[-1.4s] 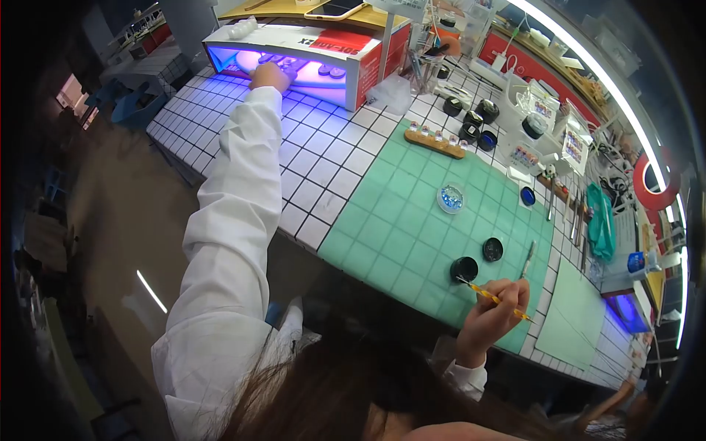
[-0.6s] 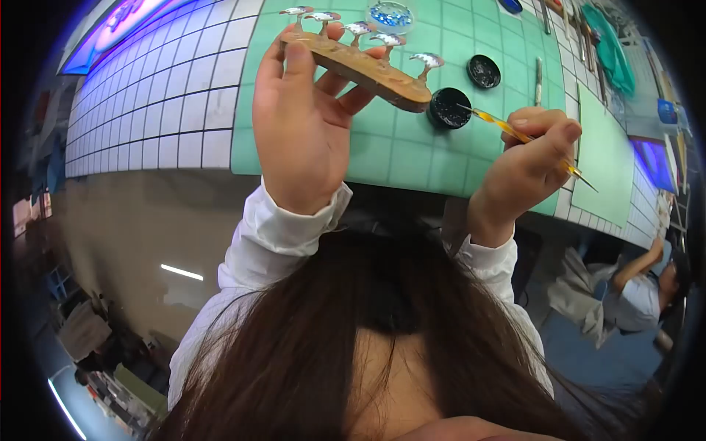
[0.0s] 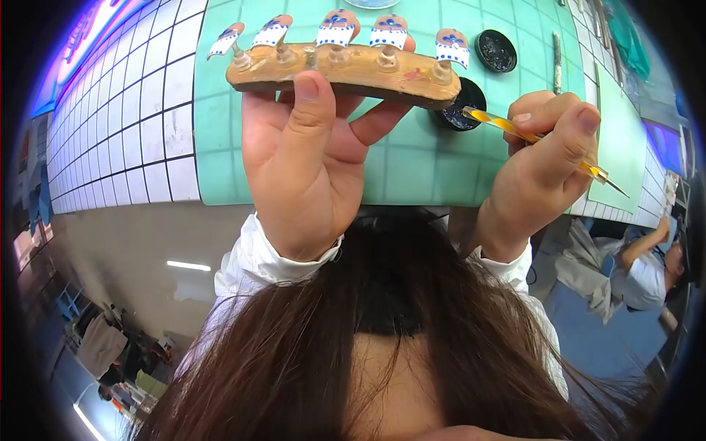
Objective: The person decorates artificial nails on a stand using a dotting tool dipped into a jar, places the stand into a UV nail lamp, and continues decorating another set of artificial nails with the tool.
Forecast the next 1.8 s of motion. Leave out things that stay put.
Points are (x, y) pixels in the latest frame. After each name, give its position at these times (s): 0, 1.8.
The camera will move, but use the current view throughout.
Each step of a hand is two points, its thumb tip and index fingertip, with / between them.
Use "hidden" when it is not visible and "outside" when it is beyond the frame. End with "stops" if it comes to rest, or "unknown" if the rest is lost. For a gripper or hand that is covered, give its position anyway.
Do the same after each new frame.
right hand: (596, 111)/(527, 124) (591, 133)/(568, 160)

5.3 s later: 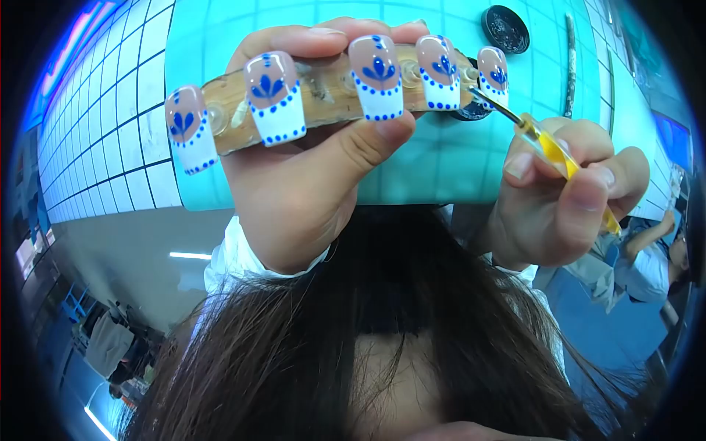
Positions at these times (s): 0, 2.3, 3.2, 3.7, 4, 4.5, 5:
wooden stand with blue-and-white artificial nails: (336, 90) hidden (311, 67) hidden hidden hidden (336, 91)
yellow dotting tool: (560, 161) (560, 145) (595, 156) (572, 157) (568, 149) (568, 150) (562, 145)
right hand: (602, 199)/(594, 186) (590, 91)/(556, 127) (663, 158)/(618, 158) (624, 138)/(596, 173) (616, 133)/(595, 172) (613, 134)/(587, 173) (611, 127)/(585, 165)

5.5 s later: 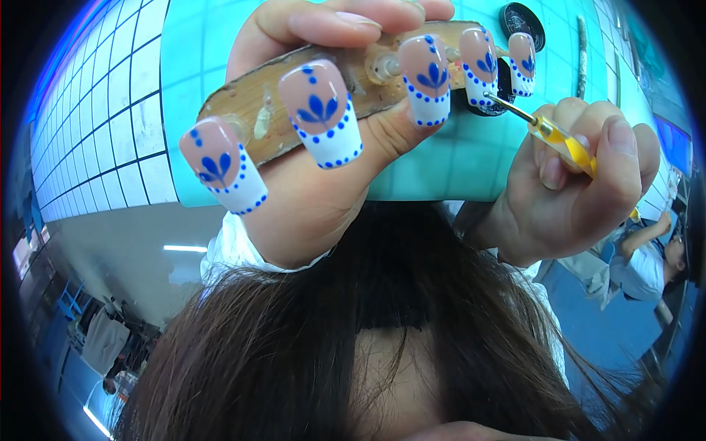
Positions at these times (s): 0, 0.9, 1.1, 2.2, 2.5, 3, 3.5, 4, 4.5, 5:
wooden stand with blue-and-white artificial nails: (359, 80) (354, 82) (350, 76) (334, 52) (321, 47) (384, 38) (392, 48) stops
yellow dotting tool: (576, 153) (575, 150) (597, 163) (583, 147) (593, 152) (609, 182) (575, 164) (577, 160) (569, 155) (558, 156)
left hand: (399, 107)/(343, 22) (381, 117)/(330, 30) unknown
right hand: (624, 141)/(603, 176) (619, 129)/(601, 171) (636, 145)/(609, 183) (600, 98)/(591, 151) (626, 124)/(606, 164) (655, 179)/(618, 194) (637, 169)/(603, 179) (634, 165)/(598, 179) (629, 158)/(598, 178) (629, 172)/(603, 191)

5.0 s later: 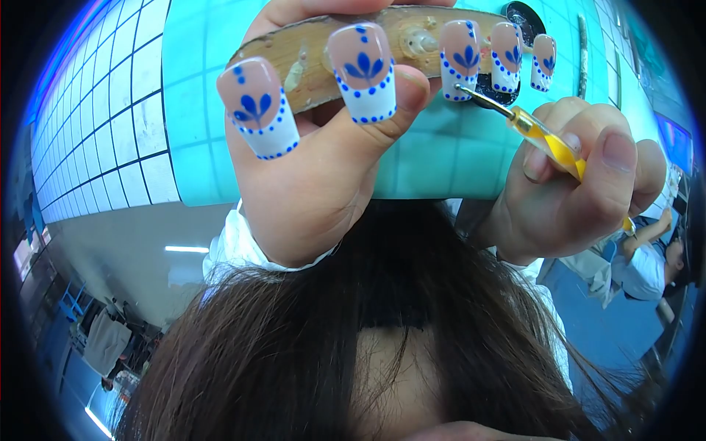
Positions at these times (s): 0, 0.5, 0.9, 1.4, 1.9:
wooden stand with blue-and-white artificial nails: (396, 49) (389, 49) (377, 35) (350, 24) (372, 18)
yellow dotting tool: (563, 154) (567, 159) (596, 180) (580, 137) (584, 142)
left hand: (359, 72)/outside (366, 64)/outside (383, 57)/outside (293, 22)/outside (301, 42)/outside
right hand: (632, 170)/(606, 189) (624, 154)/(597, 180) (644, 183)/(607, 198) (591, 83)/(584, 138) (596, 88)/(587, 139)

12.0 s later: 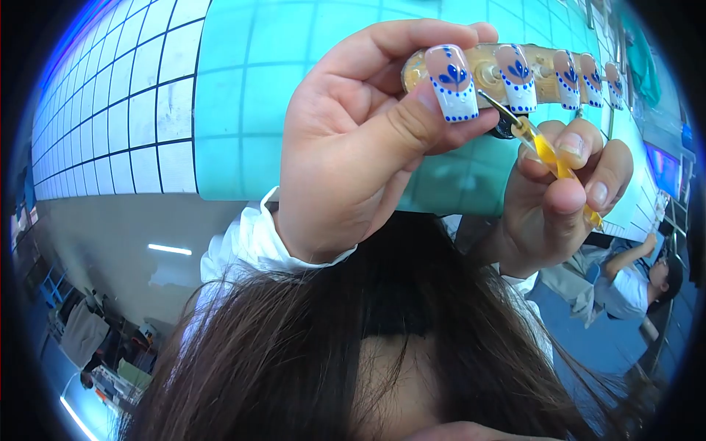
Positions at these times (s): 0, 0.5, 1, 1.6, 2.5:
wooden stand with blue-and-white artificial nails: hidden (525, 80) (523, 82) (524, 81) (503, 11)
yellow dotting tool: (550, 158) (545, 157) (535, 159) (564, 165) (599, 218)
right hand: (568, 218)/(596, 198) (556, 228)/(592, 215) (538, 225)/(580, 217) (568, 244)/(595, 230) (657, 247)/(612, 209)

